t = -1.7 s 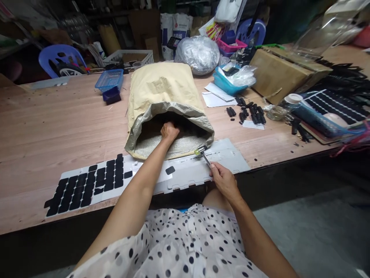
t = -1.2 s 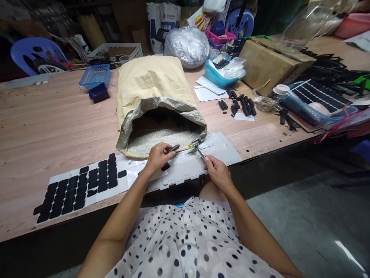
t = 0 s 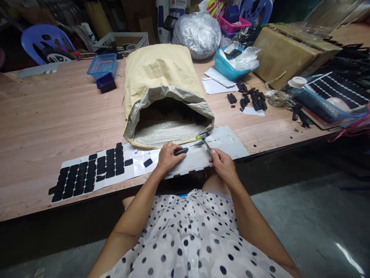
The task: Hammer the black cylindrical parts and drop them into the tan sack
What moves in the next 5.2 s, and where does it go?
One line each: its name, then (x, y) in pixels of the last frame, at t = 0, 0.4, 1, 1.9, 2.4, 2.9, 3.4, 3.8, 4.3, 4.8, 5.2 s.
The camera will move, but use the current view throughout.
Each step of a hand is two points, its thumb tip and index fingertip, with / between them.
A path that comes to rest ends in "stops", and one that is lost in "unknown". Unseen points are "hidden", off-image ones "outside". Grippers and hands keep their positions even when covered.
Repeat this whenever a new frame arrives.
small metal hammer: (210, 152) (210, 153) (210, 153) (203, 161) (206, 155) (207, 148) stops
black cylindrical part: (180, 151) (179, 149) (180, 152) (182, 151) (183, 151) (175, 147) (175, 159) (177, 169) (187, 190) hidden hidden
left hand: (183, 154)/(182, 150) (181, 151)/(182, 148) (182, 154)/(183, 150) (185, 153)/(185, 150) (185, 152)/(185, 150) (174, 143)/(179, 150) (175, 149)/(179, 160) (180, 159)/(183, 169) (189, 189)/(186, 191) (193, 168)/(193, 171) unknown
right hand: (210, 150)/(206, 155) (210, 150)/(207, 156) (210, 155)/(206, 152) (202, 161)/(198, 156) (204, 155)/(200, 150) (207, 148)/(205, 143) (206, 148)/(204, 142) (206, 147)/(204, 142) stops

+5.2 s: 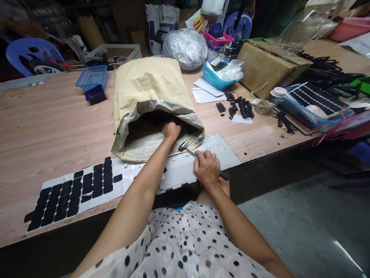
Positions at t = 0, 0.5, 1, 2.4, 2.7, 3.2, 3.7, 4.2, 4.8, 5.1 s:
small metal hammer: (199, 158) (199, 157) (201, 157) (199, 165) (196, 166) (198, 164) (194, 163) (193, 164) (201, 151) (200, 153)
black cylindrical part: hidden (174, 135) (172, 151) (175, 154) (174, 155) (174, 153) (172, 153) (172, 153) (169, 147) (156, 146)
right hand: (197, 158)/(195, 152) (198, 157)/(196, 152) (199, 157)/(197, 151) (196, 165)/(191, 159) (193, 165)/(188, 158) (194, 162)/(189, 154) (192, 162)/(186, 154) (190, 162)/(183, 155) (200, 151)/(195, 147) (199, 153)/(194, 147)

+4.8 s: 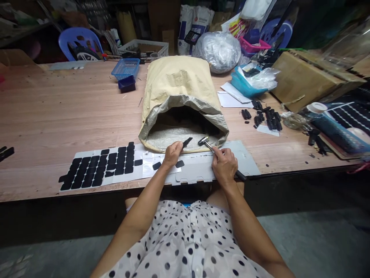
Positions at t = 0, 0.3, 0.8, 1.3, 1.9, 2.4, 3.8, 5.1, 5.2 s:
black cylindrical part: (186, 143) (175, 139) (172, 152) (192, 198) hidden hidden hidden hidden hidden
left hand: (183, 142)/(185, 149) (173, 135)/(179, 143) (169, 145)/(176, 156) (189, 199)/(186, 202) (196, 162)/(193, 163) unknown

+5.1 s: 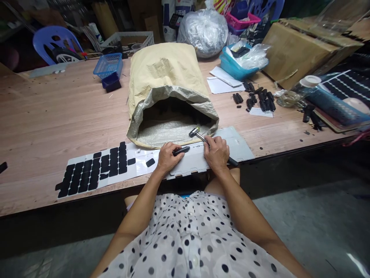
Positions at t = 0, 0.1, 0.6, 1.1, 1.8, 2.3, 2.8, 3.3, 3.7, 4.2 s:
small metal hammer: (209, 144) (209, 144) (208, 156) (205, 162) (204, 161) (208, 154) (209, 150) stops
black cylindrical part: (182, 151) (182, 150) (183, 151) (184, 151) (183, 151) (184, 150) (176, 148) (175, 147) (184, 186) hidden
left hand: (181, 153)/(181, 150) (182, 153)/(181, 150) (182, 154)/(182, 152) (185, 153)/(183, 151) (186, 153)/(186, 151) (185, 151)/(185, 151) (174, 142)/(179, 150) (173, 142)/(175, 150) (191, 190)/(190, 189) (193, 177)/(195, 177)
right hand: (206, 143)/(204, 138) (205, 143)/(204, 138) (208, 155)/(202, 150) (204, 161)/(198, 154) (203, 162)/(195, 152) (206, 153)/(201, 146) stops

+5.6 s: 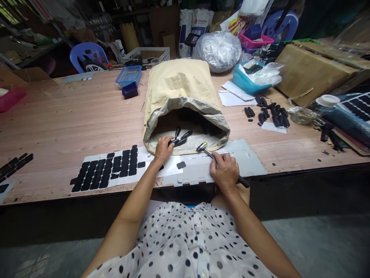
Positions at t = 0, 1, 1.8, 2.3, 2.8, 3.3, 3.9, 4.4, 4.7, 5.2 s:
small metal hammer: (217, 160) (218, 158) (215, 166) (214, 165) (214, 165) (213, 168) (212, 170) (216, 161) (218, 157) (218, 158)
black cylindrical part: (173, 141) (190, 158) (190, 157) (191, 157) (190, 158) (191, 158) (192, 158) (192, 156) (189, 152) (185, 154)
left hand: (171, 144)/(174, 138) (190, 160)/(192, 157) (190, 157)/(192, 156) (189, 155)/(191, 157) (193, 158)/(192, 157) (192, 160)/(193, 157) (193, 160)/(194, 159) (193, 159)/(194, 157) (187, 152)/(190, 155) (185, 149)/(188, 155)
right hand: (214, 160)/(211, 153) (217, 158)/(212, 154) (214, 165)/(208, 160) (214, 164)/(207, 160) (213, 164)/(207, 160) (213, 167)/(207, 162) (210, 168)/(203, 161) (215, 159)/(209, 153) (216, 155)/(212, 150) (215, 155)/(212, 150)

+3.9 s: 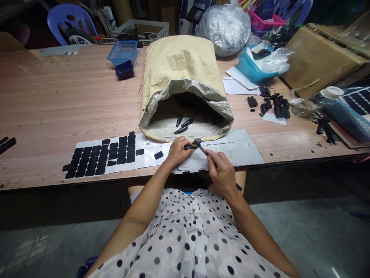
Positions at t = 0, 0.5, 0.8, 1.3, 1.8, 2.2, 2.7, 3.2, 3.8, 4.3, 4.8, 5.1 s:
small metal hammer: (210, 159) (215, 150) (216, 147) (216, 147) (215, 146) (215, 147) (215, 147) (215, 147) (211, 157) (211, 158) (213, 154) (213, 152)
black cylindrical part: (190, 147) (191, 146) (187, 141) (184, 143) (185, 142) (186, 144) stops
left hand: (191, 149)/(192, 148) (192, 148)/(192, 146) (186, 140)/(189, 144) (184, 138)/(187, 144) (184, 139)/(188, 141) (185, 142)/(190, 143) (187, 143)/(191, 144) (189, 147)/(190, 146) (189, 148)/(191, 146) (189, 149)/(192, 147) (187, 148)/(190, 145) (185, 146)/(189, 144)
right hand: (209, 157)/(202, 151) (214, 149)/(208, 143) (214, 145)/(211, 140) (213, 145)/(211, 140) (213, 144)/(210, 139) (213, 145)/(210, 140) (213, 145)/(210, 140) (212, 144)/(209, 140) (209, 156)/(203, 148) (209, 157)/(202, 149) (213, 152)/(207, 145) (214, 151)/(208, 145)

